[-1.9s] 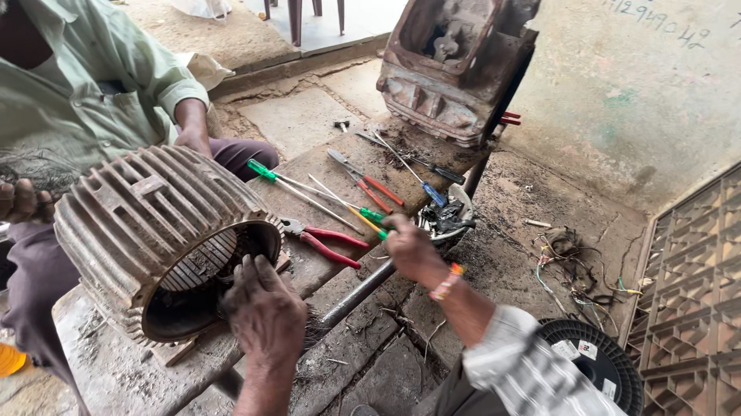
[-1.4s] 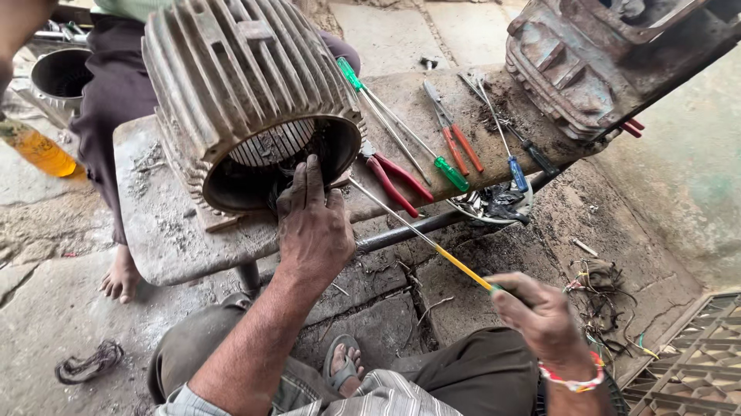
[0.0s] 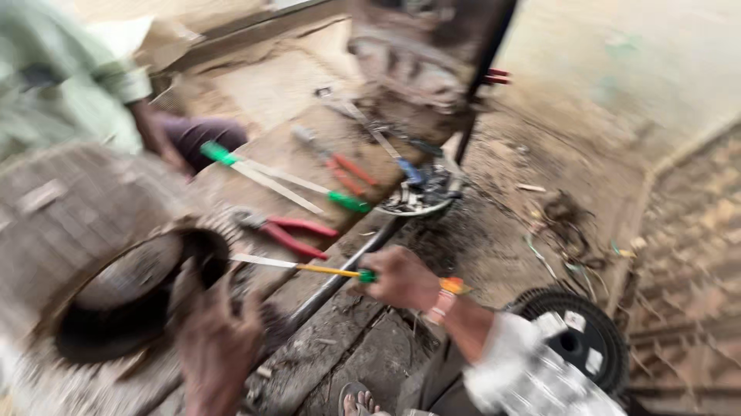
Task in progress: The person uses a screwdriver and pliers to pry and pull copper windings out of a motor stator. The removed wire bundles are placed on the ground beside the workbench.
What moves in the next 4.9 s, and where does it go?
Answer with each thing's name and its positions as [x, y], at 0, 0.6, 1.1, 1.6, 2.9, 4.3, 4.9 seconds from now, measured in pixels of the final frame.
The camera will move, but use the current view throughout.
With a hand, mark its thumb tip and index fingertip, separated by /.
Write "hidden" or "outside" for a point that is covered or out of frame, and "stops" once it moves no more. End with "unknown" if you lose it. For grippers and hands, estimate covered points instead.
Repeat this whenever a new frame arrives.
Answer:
yellow-shaft screwdriver with green handle: [310, 268] [292, 262] [261, 324] [314, 317] [288, 210] stops
dark copper winding bundle: [269, 318] [262, 317] [273, 315] [260, 302] [260, 312] [230, 327] [225, 336]
left hand: [256, 291]/[228, 269] [256, 296]/[213, 269] [240, 287]/[226, 263] [220, 284]/[193, 259] [212, 265]/[209, 266] [187, 257]/[151, 259] [182, 264]/[154, 267]
right hand: [355, 295]/[375, 287] [343, 254]/[348, 261] [278, 362]/[284, 390] [378, 330]/[374, 342] [350, 244]/[352, 217] [463, 291]/[458, 292] [480, 292]/[466, 292]

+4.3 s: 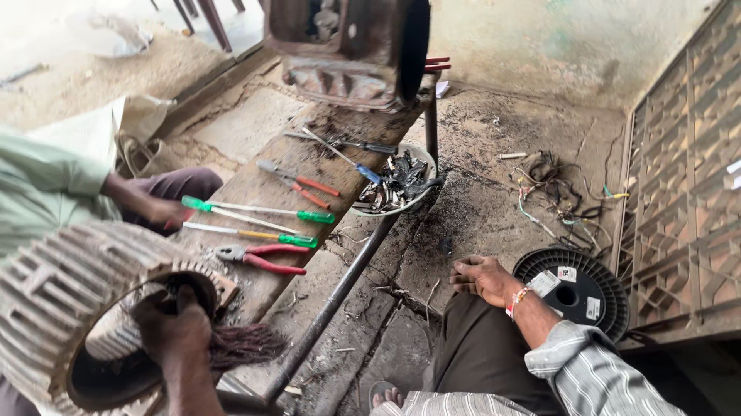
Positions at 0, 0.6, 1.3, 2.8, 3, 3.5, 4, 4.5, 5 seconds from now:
yellow-shaft screwdriver with green handle: [252, 235] [252, 235] [252, 235] [252, 235] [256, 220] [278, 257] [175, 281] [224, 250] [277, 228]
dark copper winding bundle: [237, 342] [234, 350] [250, 338] [291, 321] [289, 318] [220, 310] stops
left hand: [184, 289]/[155, 297] [181, 296]/[159, 303] [207, 290]/[179, 295] [268, 288]/[246, 296] [270, 289]/[247, 294] [281, 307]/[269, 288] [283, 309]/[265, 289] [283, 315]/[259, 294] [278, 306]/[252, 285]
right hand: [456, 264]/[454, 266] [471, 260]/[459, 263] [477, 255]/[463, 262] [319, 249]/[322, 229] [330, 225]/[327, 214] [387, 203]/[380, 193] [279, 217]/[281, 203] [288, 184]/[303, 186] [351, 166]/[353, 170]

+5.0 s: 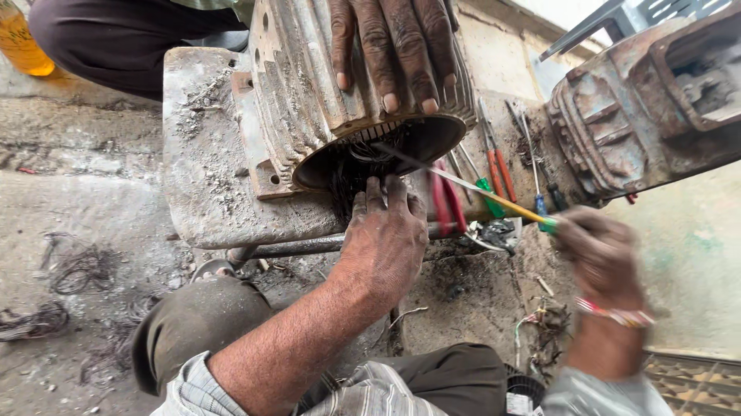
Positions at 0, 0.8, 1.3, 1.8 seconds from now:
yellow-shaft screwdriver with green handle: [486, 194] [532, 204] [529, 198] [480, 208]
dark copper winding bundle: [350, 179] [348, 178] [345, 176] [354, 158]
left hand: [411, 244]/[405, 199] [414, 249]/[402, 182] [408, 232]/[396, 182] [408, 232]/[404, 175]
right hand: [565, 220]/[554, 221] [600, 236]/[611, 236] [591, 227]/[604, 229] [443, 228]/[456, 215]

